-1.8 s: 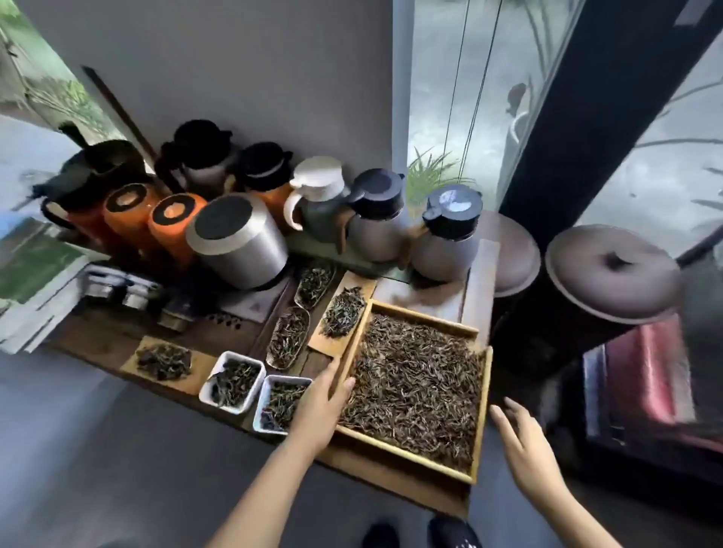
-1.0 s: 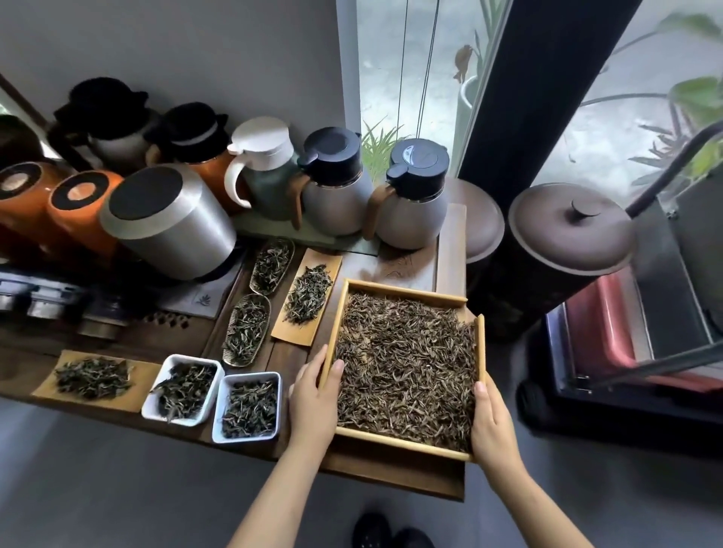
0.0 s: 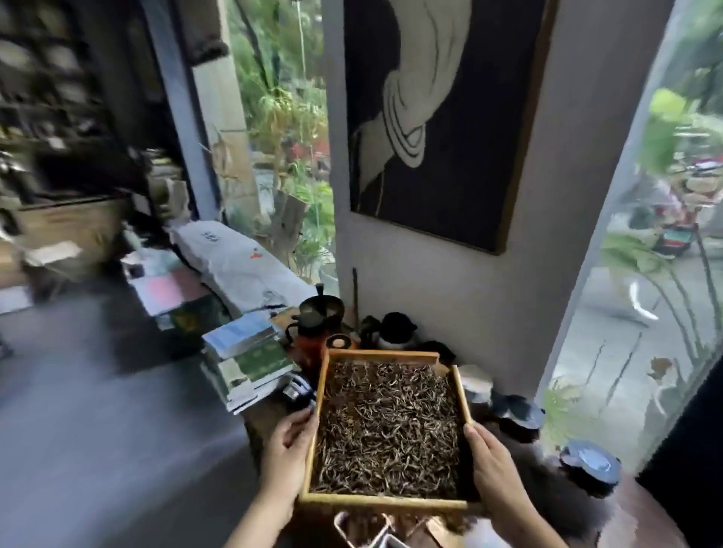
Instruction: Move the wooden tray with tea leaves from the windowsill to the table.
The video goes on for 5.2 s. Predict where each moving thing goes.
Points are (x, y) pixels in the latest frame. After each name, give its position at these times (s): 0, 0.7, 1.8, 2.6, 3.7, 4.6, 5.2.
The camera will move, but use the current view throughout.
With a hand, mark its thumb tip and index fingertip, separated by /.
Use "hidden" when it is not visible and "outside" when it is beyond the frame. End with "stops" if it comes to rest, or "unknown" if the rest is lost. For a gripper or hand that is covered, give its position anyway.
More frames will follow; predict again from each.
square wooden tray with notched corner: (390, 429) outside outside outside outside outside outside
pile of dried tea leaves: (389, 429) outside outside outside outside outside outside
left hand: (317, 424)/(317, 415) outside outside outside outside outside outside
right hand: (463, 431)/(445, 426) (82, 276)/(83, 295) outside outside outside outside outside

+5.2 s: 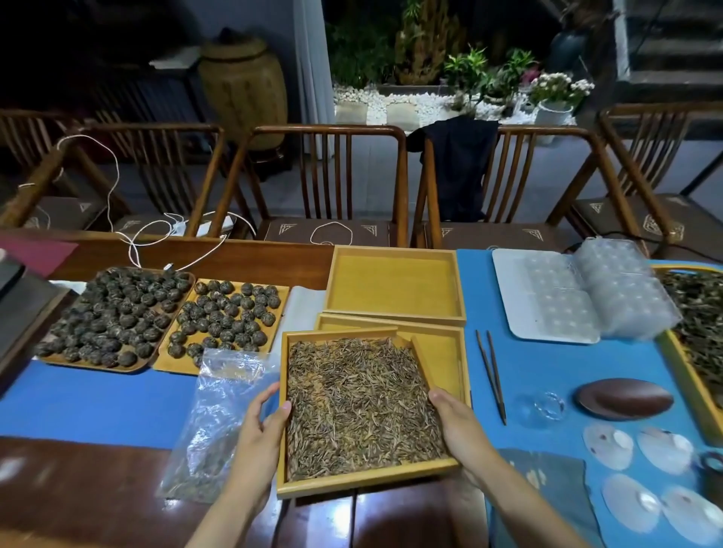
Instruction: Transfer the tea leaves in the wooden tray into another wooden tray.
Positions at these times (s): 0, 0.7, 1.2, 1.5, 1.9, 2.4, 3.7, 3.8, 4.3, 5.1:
square wooden tray with notched corner: (361, 409) (358, 420) (357, 426) (355, 427) (348, 419) (355, 411) (342, 414) (343, 412) (348, 412) (341, 411)
pile of dried tea leaves: (359, 407) (357, 415) (350, 421) (349, 422) (343, 403) (354, 383) (361, 380) (362, 379) (357, 364) (355, 361)
left hand: (291, 403)/(286, 385) (289, 410)/(285, 394) (288, 416)/(283, 397) (286, 416)/(282, 398) (279, 409)/(275, 394) (288, 404)/(286, 383) (271, 400)/(271, 385) (272, 398)/(272, 382) (279, 393)/(279, 377) (272, 385)/(271, 371)
right hand: (430, 392)/(427, 386) (432, 386)/(428, 374) (380, 409)/(380, 373) (380, 389)/(383, 366) (374, 438)/(354, 423) (337, 440)/(316, 408) (390, 428)/(376, 429) (383, 449)/(374, 458) (379, 396)/(373, 401) (360, 414)/(348, 384)

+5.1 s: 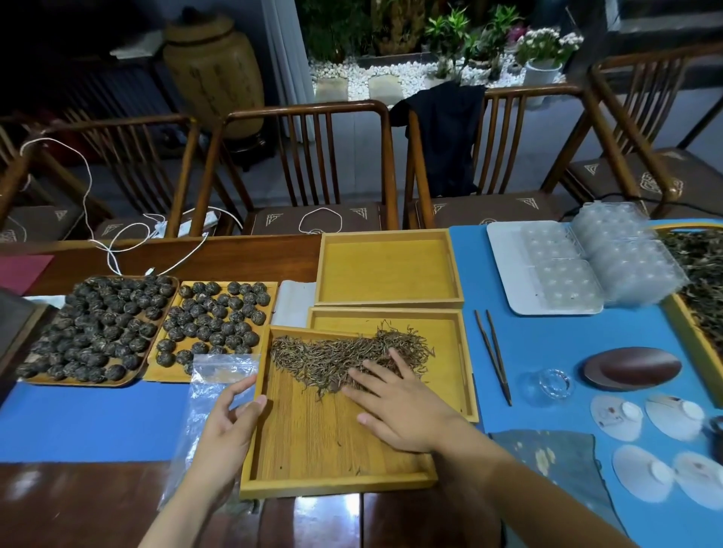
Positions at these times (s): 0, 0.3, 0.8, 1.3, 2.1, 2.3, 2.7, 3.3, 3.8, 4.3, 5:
square wooden tray with notched corner: (339, 411) (338, 411) (328, 414) (330, 411) (332, 411) (329, 409) (329, 413) (325, 411) stops
pile of dried tea leaves: (350, 357) (350, 359) (347, 360) (348, 358) (378, 354) (382, 354) (400, 350) (402, 348) (405, 344) (412, 343) (416, 348)
left hand: (264, 392)/(261, 376) (266, 393)/(264, 379) (256, 395)/(256, 379) (258, 393)/(257, 375) (260, 392)/(262, 374) (257, 390)/(258, 373) (252, 390)/(254, 373) stops
right hand: (359, 412)/(345, 381) (381, 397)/(370, 374) (399, 364)/(394, 339) (385, 372)/(377, 344) (280, 389)/(270, 355) (285, 387)/(280, 352) (351, 389)/(349, 352) (373, 382)/(363, 352) (376, 392)/(371, 360) (368, 371)/(363, 341) (343, 381)/(349, 346)

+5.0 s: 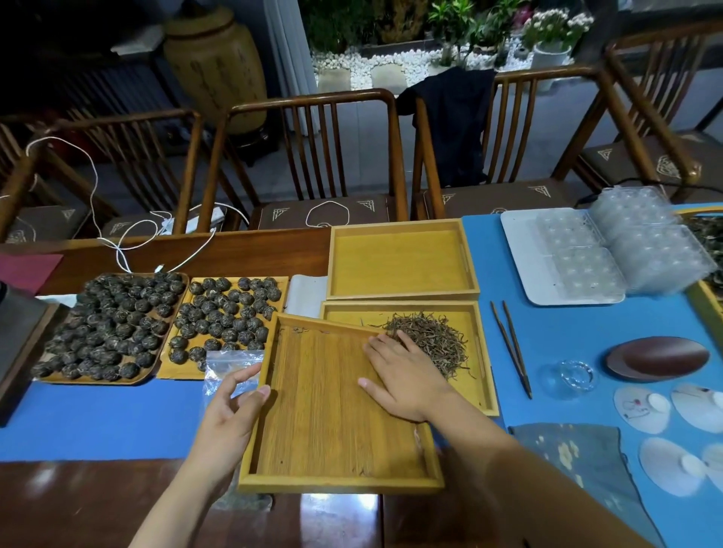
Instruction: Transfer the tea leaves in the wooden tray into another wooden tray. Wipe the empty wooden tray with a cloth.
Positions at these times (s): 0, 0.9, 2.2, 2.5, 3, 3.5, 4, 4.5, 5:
square wooden tray with notched corner: (341, 404) (340, 401) (340, 402) (358, 392) (369, 388) (374, 387) (382, 366) (373, 364) (377, 376)
pile of dried tea leaves: (429, 341) (427, 336) (463, 341) stops
gray-blue cloth: (582, 475) (582, 475) (582, 475) (582, 475) (582, 475) (551, 452) (493, 371) (495, 366) (467, 427)
left hand: (266, 383)/(268, 364) (265, 379)/(265, 361) (264, 381)/(264, 364) (283, 371)/(278, 353) (298, 362)/(290, 344) (303, 361)/(295, 341) (306, 340)/(301, 323) (296, 341)/(293, 322) (301, 351)/(296, 328)
right hand: (360, 376)/(364, 340) (402, 395)/(395, 359) (467, 364)/(460, 353) (544, 438)/(552, 417) (554, 491)/(558, 468) (574, 475)/(562, 440) (526, 379)/(494, 355) (492, 356)/(492, 325) (494, 422)/(456, 424)

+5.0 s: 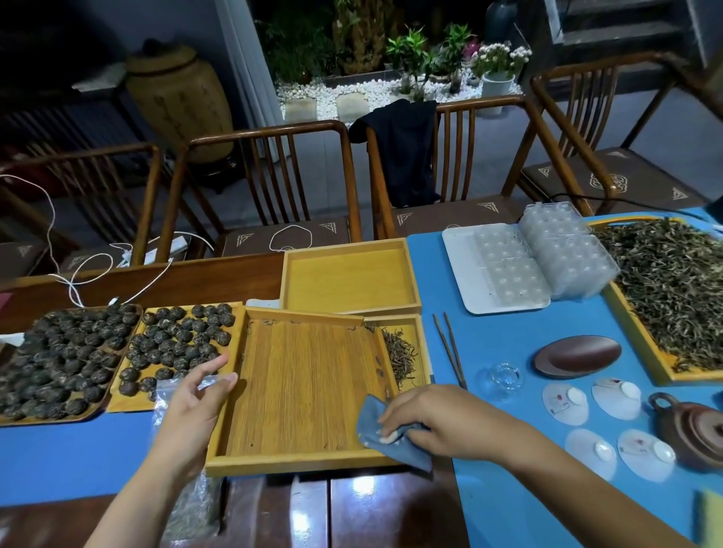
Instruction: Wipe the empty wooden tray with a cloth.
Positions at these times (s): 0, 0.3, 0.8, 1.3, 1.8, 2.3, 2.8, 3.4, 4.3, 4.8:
square wooden tray with notched corner: (312, 391) (311, 391) (316, 405) (311, 393) (310, 393) (315, 407) (316, 401) (322, 414) (325, 407) (333, 405)
gray-blue cloth: (391, 432) (385, 402) (383, 352) (400, 429) (402, 389) (394, 351) (392, 401) (397, 358) (398, 366) (310, 354)
left hand: (236, 372)/(233, 351) (237, 373)/(236, 352) (241, 383)/(242, 364) (237, 374)/(237, 354) (244, 370)/(244, 350) (245, 382)/(246, 363) (246, 377)/(245, 357) (252, 385)/(254, 363) (255, 377)/(259, 356) (264, 377)/(266, 358)
right hand: (413, 424)/(380, 429) (403, 397)/(380, 405) (407, 351)/(381, 349) (426, 412)/(405, 434) (399, 402)/(396, 414) (414, 348)/(390, 348) (420, 394)/(387, 401) (417, 356)/(391, 354) (406, 366)/(387, 368) (336, 357)/(302, 342)

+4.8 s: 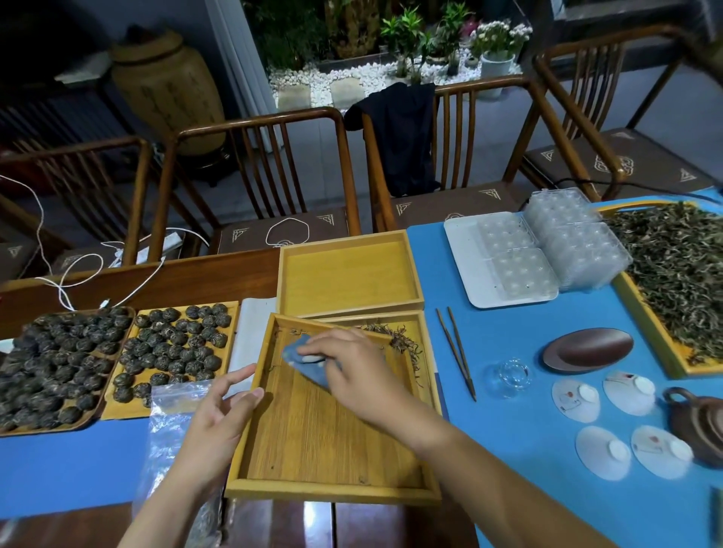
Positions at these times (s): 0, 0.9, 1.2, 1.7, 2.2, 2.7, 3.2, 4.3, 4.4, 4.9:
square wooden tray with notched corner: (334, 412) (325, 416) (313, 410) (331, 420) (317, 407) (303, 394) (325, 412) (305, 414) (304, 415) (308, 433)
gray-blue cloth: (308, 359) (324, 352) (366, 356) (306, 349) (363, 351) (377, 373) (390, 354) (441, 373) (440, 381) (448, 385)
left hand: (261, 386)/(262, 364) (252, 394)/(251, 373) (238, 392)/(236, 371) (261, 394)/(263, 370) (241, 387)/(240, 365) (225, 376)/(220, 356) (250, 390)/(249, 367) (226, 380)/(230, 368) (225, 386)/(230, 378) (232, 402)/(235, 409)
right hand: (336, 362)/(300, 348) (322, 355)/(300, 336) (364, 359)/(347, 344) (298, 347)/(281, 326) (354, 352)/(341, 342) (395, 368)/(362, 364) (395, 353)/(373, 343) (444, 354)/(424, 341) (444, 358)/(425, 346) (444, 357)/(435, 346)

